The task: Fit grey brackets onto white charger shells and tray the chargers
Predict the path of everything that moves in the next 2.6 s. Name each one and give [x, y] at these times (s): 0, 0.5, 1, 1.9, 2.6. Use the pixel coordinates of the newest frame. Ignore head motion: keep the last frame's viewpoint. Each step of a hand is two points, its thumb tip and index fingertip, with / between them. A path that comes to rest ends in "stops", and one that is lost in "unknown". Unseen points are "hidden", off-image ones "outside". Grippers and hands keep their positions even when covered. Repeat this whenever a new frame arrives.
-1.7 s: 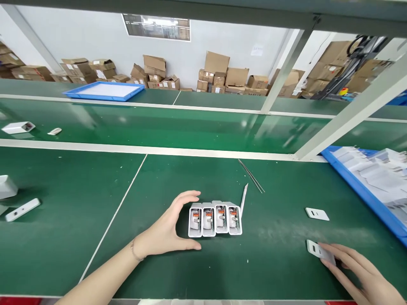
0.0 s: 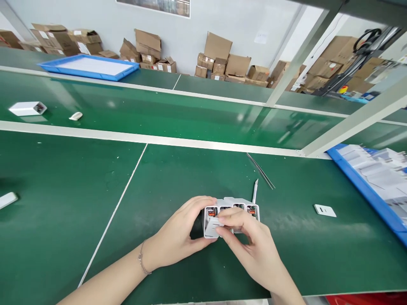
white charger shell: [210, 220] [212, 220] [226, 228] [218, 224] [218, 224]
white charger shell: [225, 208] [225, 214] [226, 221] [227, 218] [227, 223]
grey slotted bracket plate: [214, 227] [208, 220] stops
grey slotted bracket plate: [325, 210] [325, 210] [323, 210] [228, 226] [224, 222]
left hand: [214, 235]/[219, 203] [214, 233]/[220, 202] [217, 234]/[218, 195] [225, 234]/[225, 201] [224, 232]/[224, 199]
right hand: [220, 228]/[219, 224] [206, 231]/[206, 212] [340, 212]/[328, 209] [234, 225]/[238, 224] [229, 227]/[219, 207]

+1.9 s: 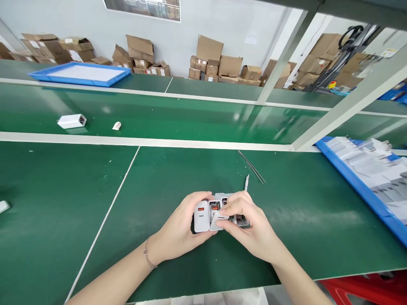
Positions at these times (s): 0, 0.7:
right hand: [220, 218]/[223, 216] [216, 220]/[206, 202]

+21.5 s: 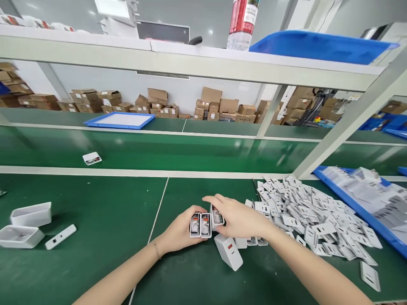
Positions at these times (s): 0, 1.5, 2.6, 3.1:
white charger shell: [228, 252] [236, 233] [229, 217] hidden
white charger shell: [241, 242] [247, 233] [238, 217] hidden
white charger shell: [252, 241] [258, 233] [247, 216] [248, 219]
grey slotted bracket plate: [233, 254] [237, 233] [229, 217] hidden
grey slotted bracket plate: [241, 243] [247, 234] [239, 218] hidden
white charger shell: [195, 225] [204, 232] [201, 221] [201, 221]
white charger shell: [205, 225] [214, 232] [206, 221] [206, 221]
white charger shell: [218, 216] [224, 236] [217, 221] [216, 215]
grey slotted bracket plate: [248, 208] [248, 208] [248, 196] [247, 217]
left hand: [205, 238]/[205, 215] [215, 243]/[212, 212] [214, 225]/[218, 213] [245, 223]/[246, 204]
right hand: [223, 228]/[204, 203] [252, 254]/[252, 213] [255, 193]/[250, 196] [254, 212]/[246, 205]

